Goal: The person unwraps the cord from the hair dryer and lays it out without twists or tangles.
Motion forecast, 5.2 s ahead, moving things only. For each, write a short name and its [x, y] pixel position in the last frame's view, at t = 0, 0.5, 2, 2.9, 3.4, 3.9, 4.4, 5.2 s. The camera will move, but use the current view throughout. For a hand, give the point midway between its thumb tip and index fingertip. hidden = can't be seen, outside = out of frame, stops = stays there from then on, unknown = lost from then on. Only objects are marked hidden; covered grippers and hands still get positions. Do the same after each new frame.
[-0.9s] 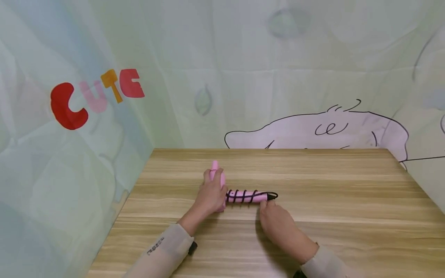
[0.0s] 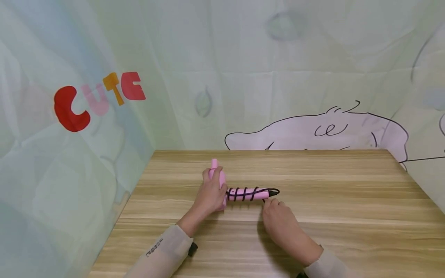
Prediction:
pink hair dryer with black cord: [231, 194] [231, 192] [234, 202] [235, 197] [228, 184] [223, 177] [216, 172] [218, 180]
left hand: [216, 173] [215, 171] [220, 176] [221, 173] [211, 165] [205, 158] [197, 153] [203, 159]
right hand: [262, 208] [265, 208] [275, 181] [282, 176] [272, 185] [268, 200] [277, 202] [280, 180]

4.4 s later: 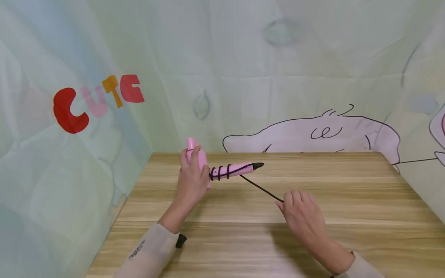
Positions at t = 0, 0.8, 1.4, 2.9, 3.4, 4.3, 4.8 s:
pink hair dryer with black cord: [214, 173] [217, 182] [227, 196] [221, 183] [220, 178] [225, 183] [231, 196]
left hand: [196, 154] [202, 161] [213, 171] [203, 165] [201, 159] [207, 162] [215, 173]
right hand: [275, 202] [277, 182] [274, 169] [270, 201] [271, 212] [276, 192] [277, 177]

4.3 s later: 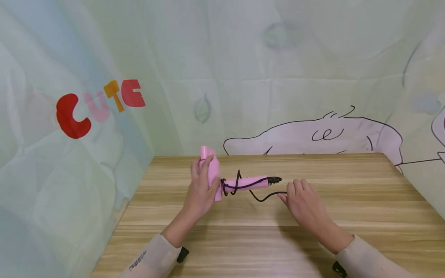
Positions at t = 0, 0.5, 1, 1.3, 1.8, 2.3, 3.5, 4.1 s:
pink hair dryer with black cord: [226, 185] [232, 199] [239, 211] [242, 212] [239, 208] [233, 195] [227, 182] [229, 192]
left hand: [207, 165] [215, 175] [225, 184] [227, 185] [224, 183] [216, 174] [209, 164] [214, 170]
right hand: [277, 194] [278, 179] [279, 164] [279, 157] [279, 159] [279, 173] [287, 185] [287, 174]

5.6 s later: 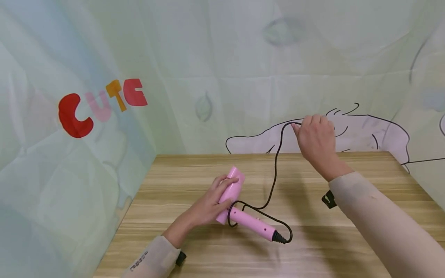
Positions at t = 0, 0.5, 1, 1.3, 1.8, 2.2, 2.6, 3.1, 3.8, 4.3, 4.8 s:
pink hair dryer with black cord: [236, 214] [234, 209] [230, 195] [226, 190] [222, 185] [219, 184] [218, 182] [219, 185] [218, 193] [218, 194] [210, 196]
left hand: [228, 188] [224, 184] [214, 174] [209, 171] [202, 167] [199, 165] [199, 165] [201, 166] [202, 171] [201, 173] [194, 176]
right hand: [292, 131] [294, 127] [292, 143] [295, 161] [309, 187] [304, 200] [306, 195] [308, 184] [309, 171] [315, 172] [330, 176]

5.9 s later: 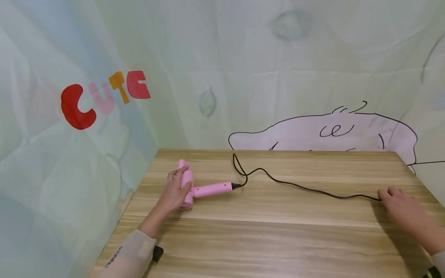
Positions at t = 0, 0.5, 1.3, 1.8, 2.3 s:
right hand: [373, 199] [382, 204] stops

